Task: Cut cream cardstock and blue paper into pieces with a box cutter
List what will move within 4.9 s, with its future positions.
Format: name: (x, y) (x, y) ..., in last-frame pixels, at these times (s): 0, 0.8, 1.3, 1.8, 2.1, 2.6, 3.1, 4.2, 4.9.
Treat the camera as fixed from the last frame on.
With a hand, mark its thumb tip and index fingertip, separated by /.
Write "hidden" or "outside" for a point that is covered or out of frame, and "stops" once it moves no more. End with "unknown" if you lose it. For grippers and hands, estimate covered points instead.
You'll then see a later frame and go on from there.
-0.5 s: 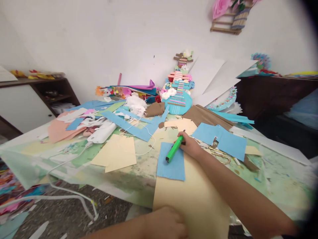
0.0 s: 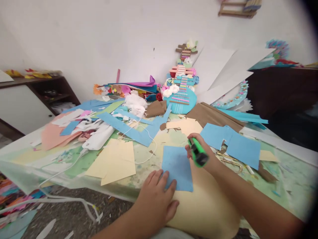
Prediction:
green box cutter: (197, 150) (204, 157) (210, 162) (185, 170) (182, 172) (195, 159) hidden (216, 149) (216, 150)
blue paper rectangle: (177, 169) (174, 164) (172, 165) (171, 169) (172, 173) (171, 162) (187, 166) (194, 163) (196, 164)
left hand: (177, 202)/(176, 182) (178, 202)/(176, 187) (165, 201)/(170, 196) (167, 207)/(171, 201) (168, 204)/(172, 198) (152, 171)/(158, 166) (167, 166)/(170, 166) (195, 190)/(186, 171) (192, 190)/(186, 172)
right hand: (185, 147)/(188, 140) (179, 149)/(180, 147) (181, 153)/(180, 147) (177, 161)/(175, 150) (177, 160)/(175, 153) (189, 149)/(195, 143) unknown

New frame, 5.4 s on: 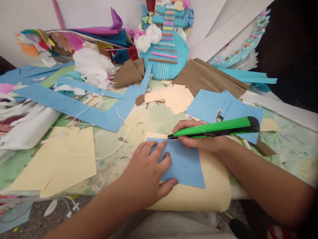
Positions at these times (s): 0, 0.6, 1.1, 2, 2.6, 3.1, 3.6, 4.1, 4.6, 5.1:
green box cutter: (215, 129) (222, 125) (217, 133) (218, 131) (219, 128) (219, 127) (216, 129) (214, 131) (213, 130) (214, 127)
left hand: (175, 181)/(169, 157) (175, 181)/(169, 158) (168, 147)/(166, 145) (167, 146)/(165, 143) (168, 146)/(165, 145) (168, 138)/(163, 145) (167, 139)/(165, 143) (167, 129)/(163, 135) (141, 127)/(142, 126) (168, 139)/(166, 144)
right hand: (179, 138)/(174, 134) (185, 138)/(180, 133) (185, 123)/(182, 116) (188, 118)/(182, 115) (191, 116)/(184, 112) (192, 115)/(185, 112) (189, 115)/(182, 113) (186, 118)/(181, 115) (186, 118)/(180, 114) (189, 115)/(181, 112)

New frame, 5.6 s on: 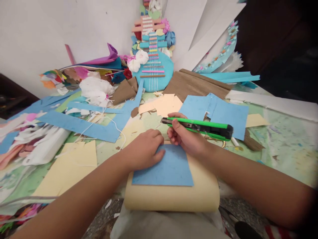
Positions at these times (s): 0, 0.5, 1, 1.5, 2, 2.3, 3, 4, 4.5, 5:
green box cutter: (199, 127) (227, 167) (171, 196) (154, 196) (160, 193) (159, 191) (159, 188) (204, 173) (229, 155) (188, 155)
blue paper rectangle: (164, 165) (155, 179) (136, 182) (133, 177) (137, 175) (138, 174) (139, 172) (150, 174) (150, 178) (149, 178)
large cream cardstock sheet: (173, 185) (173, 185) (173, 185) (173, 185) (173, 185) (173, 185) (173, 185) (173, 185) (174, 192) (174, 194)
left hand: (163, 154)/(163, 148) (145, 167)/(138, 172) (131, 194)/(134, 180) (145, 221)/(143, 200) (143, 219)/(145, 195) (144, 217)/(145, 193) (145, 212)/(145, 192) (150, 190)/(149, 183) (164, 185)/(163, 166) (165, 183)/(166, 163)
right hand: (174, 118)/(169, 117) (174, 148)/(169, 136) (153, 191)/(144, 166) (144, 182)/(140, 160) (146, 188)/(144, 168) (146, 184)/(144, 164) (148, 181)/(144, 163) (169, 149)/(175, 133) (203, 131)/(191, 126) (177, 143)/(175, 136)

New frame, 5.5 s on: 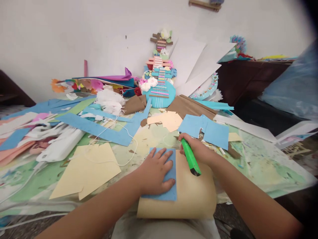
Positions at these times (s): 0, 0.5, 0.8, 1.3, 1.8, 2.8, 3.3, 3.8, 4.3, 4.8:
green box cutter: (189, 155) (176, 141) (176, 137) (195, 134) (193, 138) (190, 141) (190, 141) (189, 137) (191, 144) (195, 153)
blue paper rectangle: (162, 174) (154, 159) stops
large cream cardstock sheet: (180, 186) (173, 178) (174, 178) (175, 181) (176, 182) (177, 185) stops
left hand: (174, 183)/(172, 165) (166, 165)/(164, 152) (166, 163)/(167, 148) stops
right hand: (182, 150)/(178, 143) (172, 139)/(168, 131) (172, 133)/(171, 124) (178, 129)/(176, 131) (171, 135)/(174, 134) (169, 138)/(173, 138) (169, 140)/(173, 139) (168, 143)/(172, 142) (168, 146)/(173, 147) (169, 152)/(176, 152)

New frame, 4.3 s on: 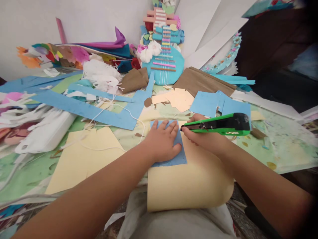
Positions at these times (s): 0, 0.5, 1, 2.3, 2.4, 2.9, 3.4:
green box cutter: (217, 125) (223, 136) (226, 142) (263, 202) (264, 202) (228, 141) (190, 130)
blue paper rectangle: (167, 143) (167, 143) (167, 143) (167, 142) (167, 142) (161, 143) (150, 168)
left hand: (180, 143)/(178, 126) (178, 140)/(178, 126) (178, 140)/(178, 126) (178, 140)/(177, 125) (178, 140)/(177, 125) (179, 144)/(173, 125) (152, 187)/(145, 142)
right hand: (184, 128)/(191, 128) (187, 135)/(195, 135) (187, 139)/(197, 140) (198, 169)/(205, 172) (197, 170)/(205, 172) (195, 128)/(195, 117) (188, 124)/(178, 113)

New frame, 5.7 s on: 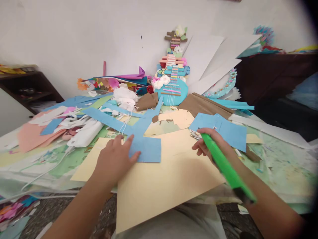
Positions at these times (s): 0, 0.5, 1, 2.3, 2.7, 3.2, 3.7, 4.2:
blue paper rectangle: (143, 149) (146, 149) (146, 148) (152, 152) (151, 151) (152, 151) stops
left hand: (138, 150)/(133, 135) (164, 157)/(162, 143) (163, 149)/(160, 137) (149, 130)/(146, 130) (151, 135)/(145, 127) unknown

